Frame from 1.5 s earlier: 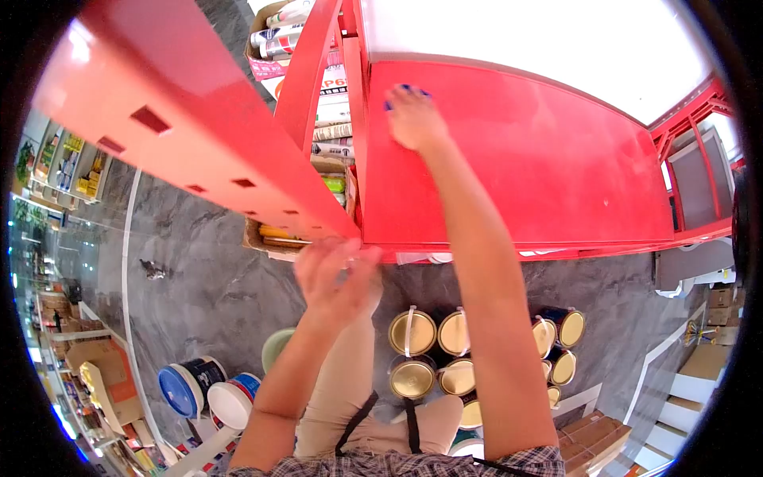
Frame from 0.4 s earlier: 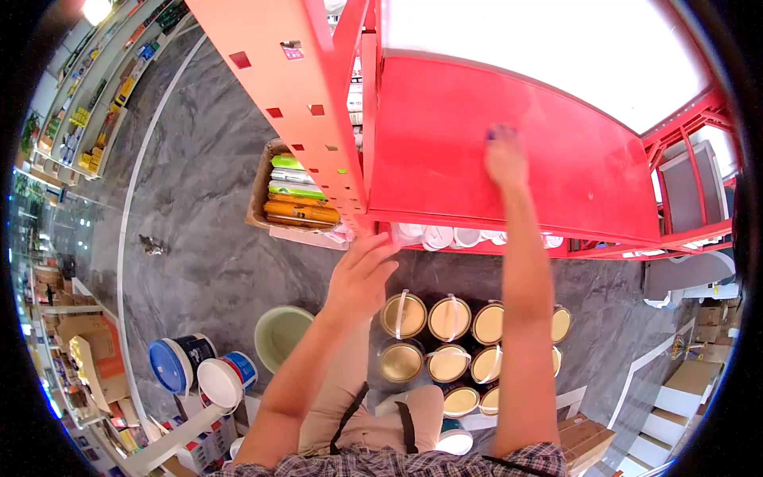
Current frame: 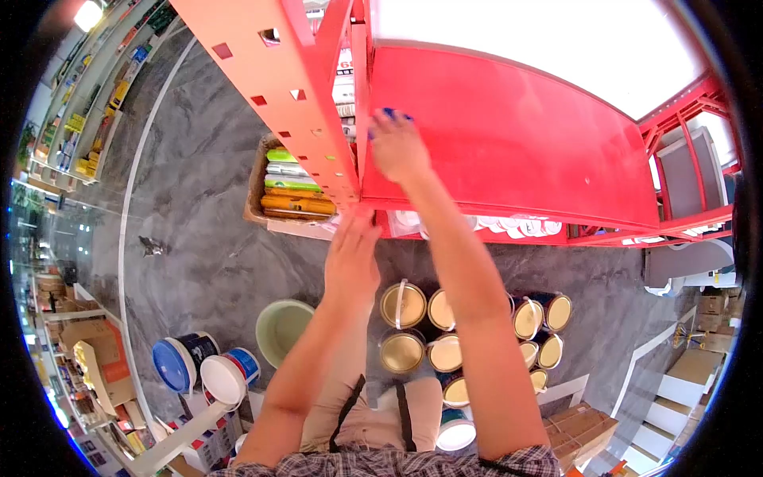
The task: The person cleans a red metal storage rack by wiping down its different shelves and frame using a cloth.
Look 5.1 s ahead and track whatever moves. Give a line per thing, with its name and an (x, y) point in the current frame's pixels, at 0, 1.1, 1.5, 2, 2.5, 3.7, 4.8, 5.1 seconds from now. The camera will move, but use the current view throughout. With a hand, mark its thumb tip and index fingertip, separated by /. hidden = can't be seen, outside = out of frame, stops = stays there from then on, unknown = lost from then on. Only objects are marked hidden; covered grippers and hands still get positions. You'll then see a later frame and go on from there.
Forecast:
blue cleaning cloth: (390, 119) (454, 172) (488, 182) (459, 187) (568, 201) (574, 147) (557, 101) (489, 72)
left hand: (369, 251)/(378, 232) (358, 276)/(364, 244) (368, 280)/(376, 248) (406, 308)/(426, 277) (474, 236)/(495, 212) unknown
right hand: (388, 140)/(385, 120) (435, 193)/(440, 168) (470, 203)/(473, 179) (443, 211)/(446, 187) (554, 208)/(563, 191) (559, 149)/(566, 137) (549, 105)/(552, 94) (480, 82)/(479, 66)

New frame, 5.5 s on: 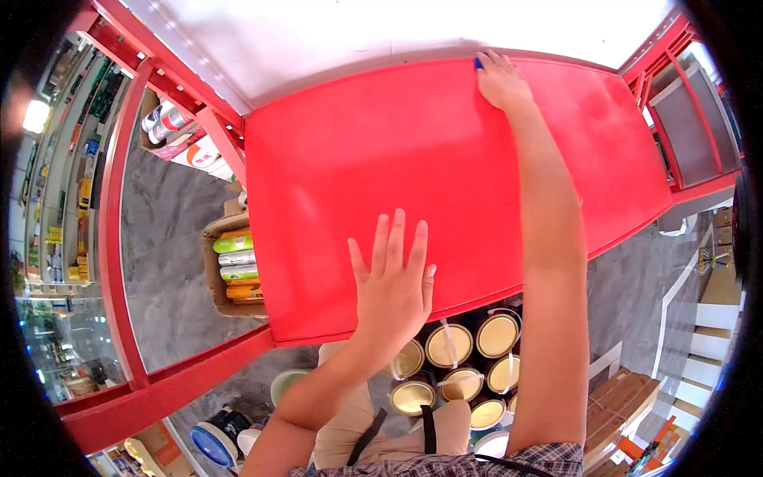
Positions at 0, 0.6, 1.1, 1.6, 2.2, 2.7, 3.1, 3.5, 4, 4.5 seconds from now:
blue cleaning cloth: (483, 63) (490, 72) (477, 115) (518, 196) (561, 236) (576, 244) (636, 207) (601, 174) (549, 134) (522, 99)
right hand: (473, 69)/(473, 51) (485, 80)/(484, 60) (478, 123)/(471, 103) (514, 219)/(506, 188) (555, 263)/(552, 231) (563, 270)/(563, 240) (628, 216)/(632, 196) (598, 189)/(598, 166) (546, 157)/(542, 128) (517, 119)/(511, 95)

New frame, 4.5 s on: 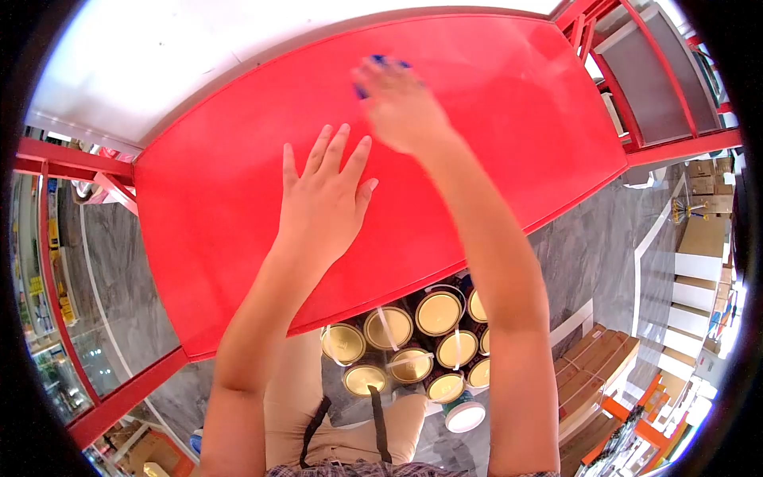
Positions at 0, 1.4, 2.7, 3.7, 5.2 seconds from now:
blue cleaning cloth: (378, 74) (412, 57) outside outside (674, 372)
left hand: (367, 180)/(363, 138) (329, 184)/(322, 142) outside outside (671, 378)/(673, 370)
right hand: (371, 101)/(364, 72) (411, 73)/(402, 49) outside outside (678, 371)/(681, 359)

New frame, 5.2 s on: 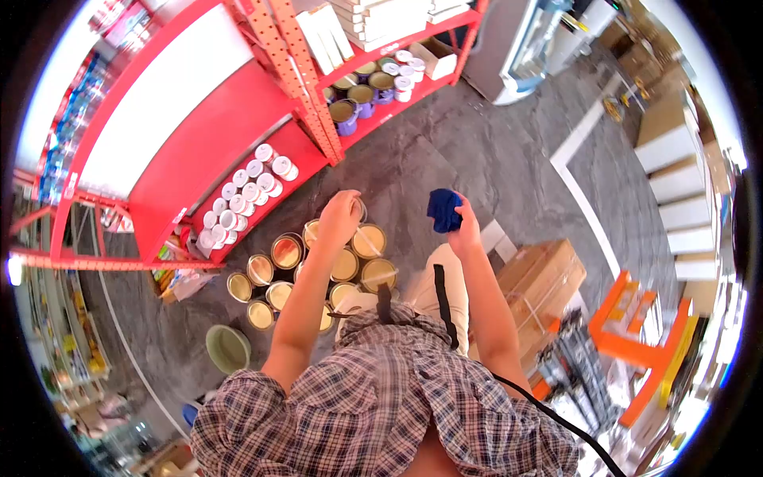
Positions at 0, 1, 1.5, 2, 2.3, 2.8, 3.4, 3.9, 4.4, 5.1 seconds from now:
blue cleaning cloth: (445, 210) (349, 123) (263, 133) (207, 128) (189, 129) (225, 85) (212, 107) (201, 130) (215, 127) (219, 142)
left hand: (356, 203)/(357, 194) (295, 185)/(284, 175) (249, 173)/(236, 164) (225, 155)/(216, 153) (211, 151)/(203, 151) stops
right hand: (456, 207)/(451, 191) (353, 128)/(341, 119) (267, 138)/(255, 130) (212, 133)/(204, 129) (190, 132)/(184, 128) (225, 90)/(221, 83) (213, 114)/(209, 108) (202, 139)/(198, 133) (217, 140)/(211, 133) (222, 155)/(214, 146)

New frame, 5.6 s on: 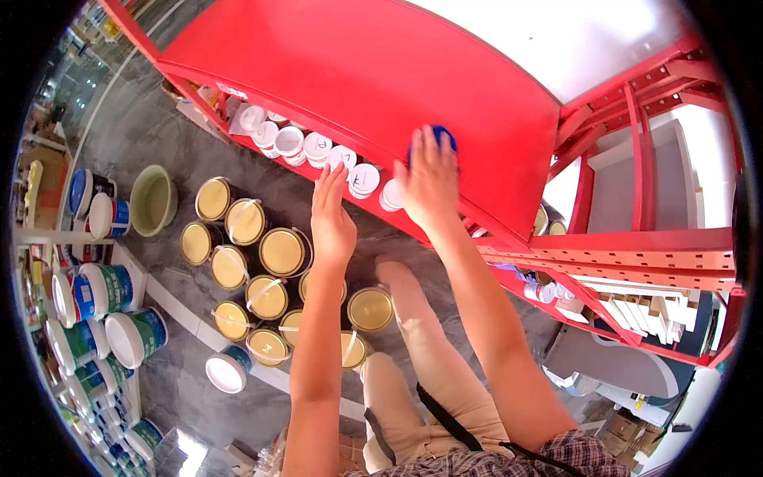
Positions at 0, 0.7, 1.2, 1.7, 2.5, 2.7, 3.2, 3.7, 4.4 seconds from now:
blue cleaning cloth: (434, 142) (515, 211) (539, 159) (545, 105) (546, 100) (486, 81) (546, 158) (395, 277) (435, 454)
left hand: (333, 208)/(345, 169) (356, 199)/(370, 165) (434, 173)/(452, 150) (448, 149)/(461, 130) (446, 151)/(461, 134) (445, 151)/(461, 132) (398, 244)/(420, 233) (358, 369)/(375, 362) outside/(387, 475)
right hand: (398, 164)/(422, 132) (489, 221)/(509, 198) (516, 148)/(539, 145) (536, 104)/(550, 99) (539, 102)/(545, 92) (478, 97)/(479, 76) (531, 154)/(548, 149) (403, 280)/(405, 257) (465, 440)/(446, 436)

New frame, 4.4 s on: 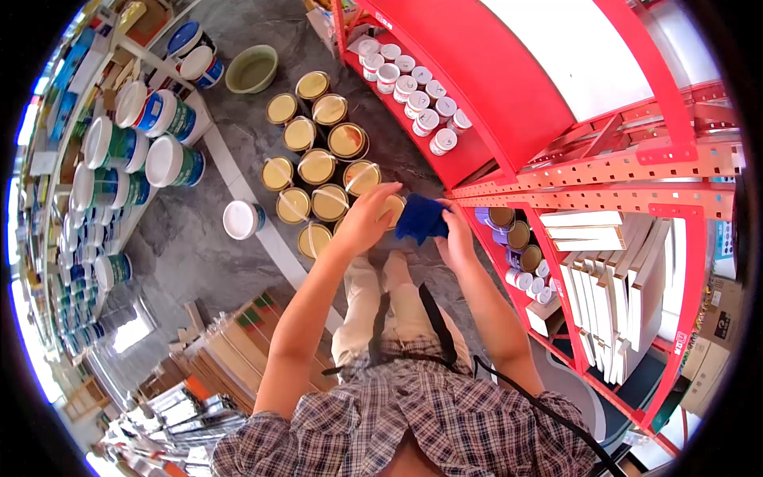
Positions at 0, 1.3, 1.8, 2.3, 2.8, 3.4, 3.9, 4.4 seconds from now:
blue cleaning cloth: (421, 219) (506, 167) (488, 139) (452, 94) (398, 36) (378, 16) (364, 3) (383, 95)
left hand: (393, 214)/(399, 185) (413, 248)/(416, 237) (405, 234)/(407, 224) (384, 163)/(388, 156) (356, 120)/(359, 114) (326, 53)/(326, 50) (313, 70)/(314, 66) (357, 118)/(358, 110)
right hand: (444, 211)/(434, 202) (501, 174)/(507, 167) (487, 145)/(488, 138) (454, 96)/(457, 80) (401, 38)/(399, 25) unknown

